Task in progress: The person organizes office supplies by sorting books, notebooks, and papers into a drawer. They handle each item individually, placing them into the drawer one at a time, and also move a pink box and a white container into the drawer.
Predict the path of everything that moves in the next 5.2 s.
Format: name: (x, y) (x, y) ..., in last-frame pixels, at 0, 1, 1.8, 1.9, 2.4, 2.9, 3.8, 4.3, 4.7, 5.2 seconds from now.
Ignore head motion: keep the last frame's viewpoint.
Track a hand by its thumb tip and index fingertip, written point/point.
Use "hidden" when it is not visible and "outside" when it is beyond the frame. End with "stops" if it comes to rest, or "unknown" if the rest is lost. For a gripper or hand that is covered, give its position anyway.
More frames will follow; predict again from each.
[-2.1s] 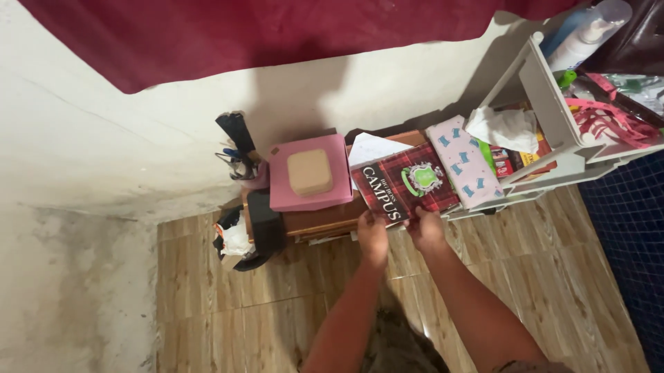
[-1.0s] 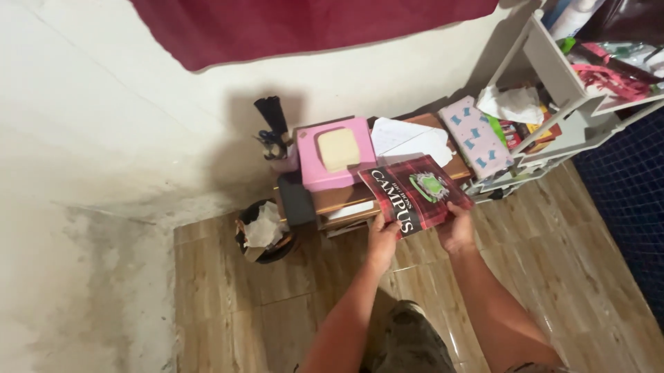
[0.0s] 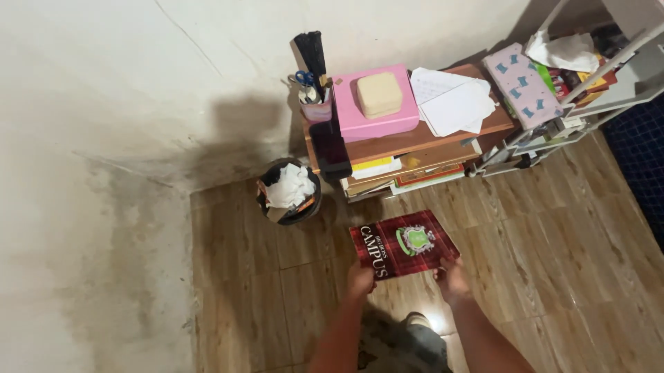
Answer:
red plaid Campus notebook: (404, 245) (376, 200) (373, 193) (375, 195) (368, 189) stops
left hand: (370, 268)/(374, 261) (354, 225)/(357, 227) (364, 203)/(361, 199) (365, 202)/(363, 199) (375, 210)/(373, 206) (430, 216)/(428, 208) (487, 159)/(485, 153) (475, 89)/(470, 96) (465, 86)/(456, 88) (468, 94)/(454, 97)
right hand: (441, 258)/(444, 248) (404, 215)/(407, 208) (394, 197)/(400, 189) (390, 199)/(396, 189) (406, 209)/(412, 201) (468, 199)/(463, 187) (540, 147)/(529, 141) (510, 92)/(506, 90) (489, 71)/(496, 60) (491, 80)/(471, 43)

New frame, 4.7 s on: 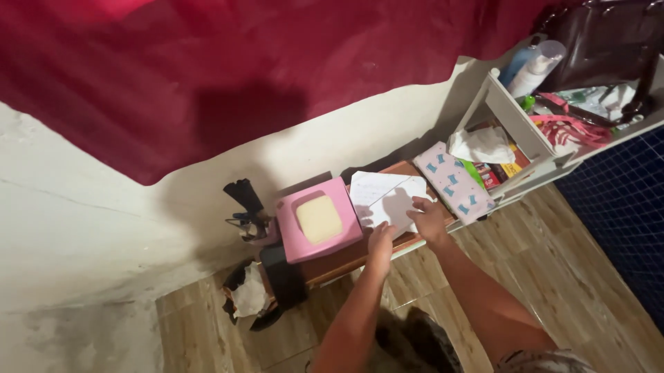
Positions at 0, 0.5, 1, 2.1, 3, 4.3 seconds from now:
small white paper: (399, 205) (395, 217) (393, 220) (399, 238) (374, 330) (324, 277)
left hand: (391, 226)/(387, 220) (397, 226)/(389, 223) (392, 226)/(384, 222) (394, 278)/(398, 269) (361, 367)/(366, 361) (325, 287)/(327, 284)
right hand: (408, 211)/(413, 198) (412, 215)/(392, 189) (410, 218)/(398, 189) (421, 258)/(418, 251) (390, 356)/(387, 345) (340, 280)/(337, 270)

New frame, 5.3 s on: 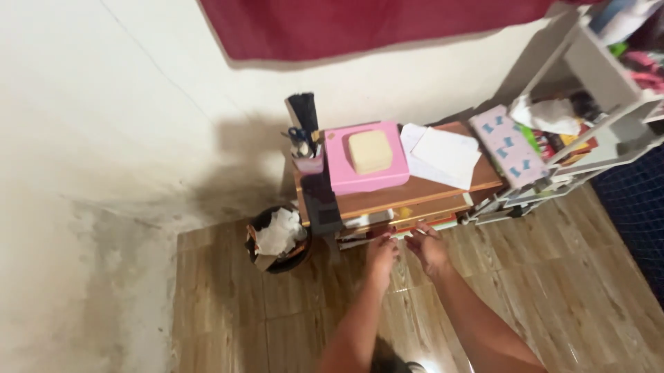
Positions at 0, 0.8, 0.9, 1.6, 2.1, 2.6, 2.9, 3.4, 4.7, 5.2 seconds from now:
small white paper: (445, 151) (445, 151) (445, 151) (442, 155) (441, 159) (419, 207) (397, 251) (383, 275) (351, 231) (351, 231)
left hand: (395, 240)/(393, 235) (456, 176)/(454, 172) (460, 173)/(455, 170) (456, 170)/(446, 167) (444, 178)/(438, 173) (405, 232)/(403, 236) (381, 278)/(384, 278) (375, 297)/(374, 294) (353, 238)/(357, 239) (379, 255)/(378, 251)
right hand: (416, 232)/(415, 223) (473, 165)/(474, 156) (477, 161)/(478, 150) (473, 161)/(471, 142) (470, 169)/(466, 167) (436, 231)/(434, 228) (414, 276)/(413, 273) (406, 298)/(403, 293) (372, 235)/(369, 229) (398, 252)/(398, 244)

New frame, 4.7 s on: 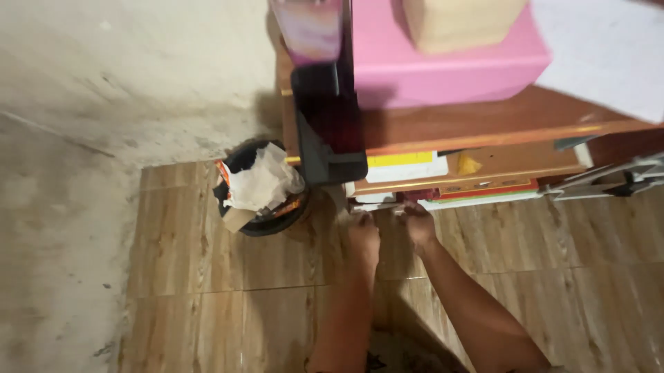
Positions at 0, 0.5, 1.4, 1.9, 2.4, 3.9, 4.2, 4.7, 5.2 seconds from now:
large lined sheet of paper: (602, 54) (602, 54) (602, 54) (602, 54) (571, 64) (601, 14) (636, 29) outside outside
left hand: (370, 215)/(376, 217) (424, 261)/(422, 251) (603, 192)/(589, 188) (639, 140)/(622, 141) (602, 145)/(586, 145) (561, 90)/(563, 107) (562, 117)/(557, 127) (512, 113)/(468, 116) (522, 137)/(515, 144)
right hand: (399, 214)/(397, 205) (462, 258)/(457, 242) (624, 191)/(614, 176) (663, 134)/(649, 133) (597, 148)/(601, 152) (649, 91)/(635, 111) outside outside/(662, 99) outside

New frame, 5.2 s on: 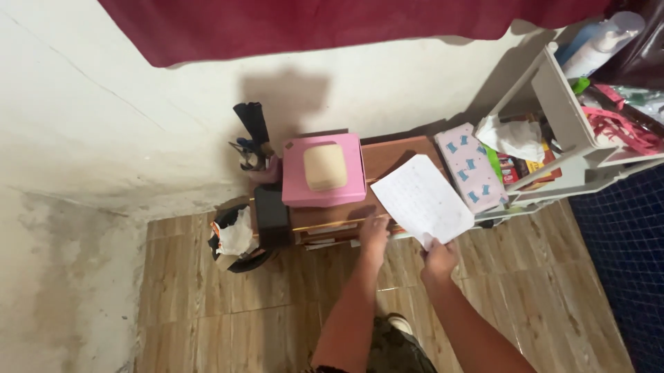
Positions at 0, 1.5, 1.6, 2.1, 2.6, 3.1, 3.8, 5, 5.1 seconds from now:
large lined sheet of paper: (422, 201) (344, 259) (342, 252) (333, 232) (329, 236) stops
left hand: (385, 216)/(387, 216) (325, 287)/(328, 290) (324, 277)/(326, 282) (321, 243)/(322, 239) (328, 250)/(326, 245) (329, 279)/(326, 270) (318, 291)/(319, 278) stops
right hand: (434, 238)/(437, 229) (366, 283)/(365, 278) (360, 273)/(359, 267) (343, 234)/(342, 233) (345, 241)/(350, 229) (363, 269)/(365, 256) (360, 284)/(364, 268) (369, 286)/(375, 272) (367, 284)/(371, 270)

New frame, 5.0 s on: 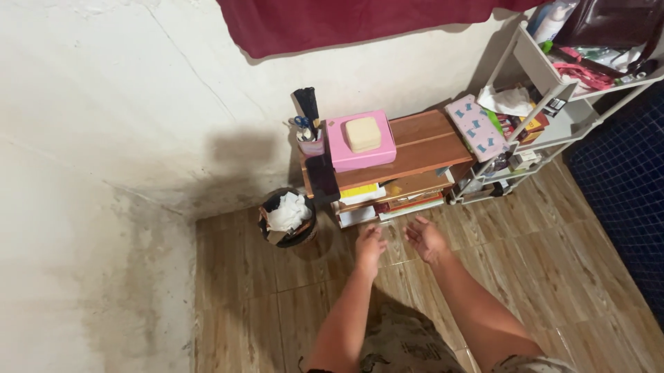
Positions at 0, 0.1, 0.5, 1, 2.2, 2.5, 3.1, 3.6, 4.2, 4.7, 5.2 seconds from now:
pink pouch with blue pattern: (475, 127) (475, 127) (475, 127) (475, 127) (488, 118) (467, 127) (459, 116) (462, 104) stops
left hand: (378, 231)/(377, 225) (377, 230)/(374, 225) (388, 224)/(384, 219) (440, 200)/(437, 197) (474, 160)/(471, 157) (466, 164)/(464, 163) (462, 144)/(458, 142) (478, 121)/(479, 122) (479, 114)/(477, 115) (465, 115)/(467, 123) (479, 130)/(473, 133)
right hand: (415, 224)/(416, 216) (412, 222)/(413, 215) (421, 219)/(421, 213) (468, 196)/(466, 191) (489, 150)/(491, 146) (476, 155)/(473, 152) (484, 145)/(488, 146) (504, 114)/(507, 111) (513, 106)/(509, 106) (497, 109)/(498, 106) (495, 139)/(513, 130)

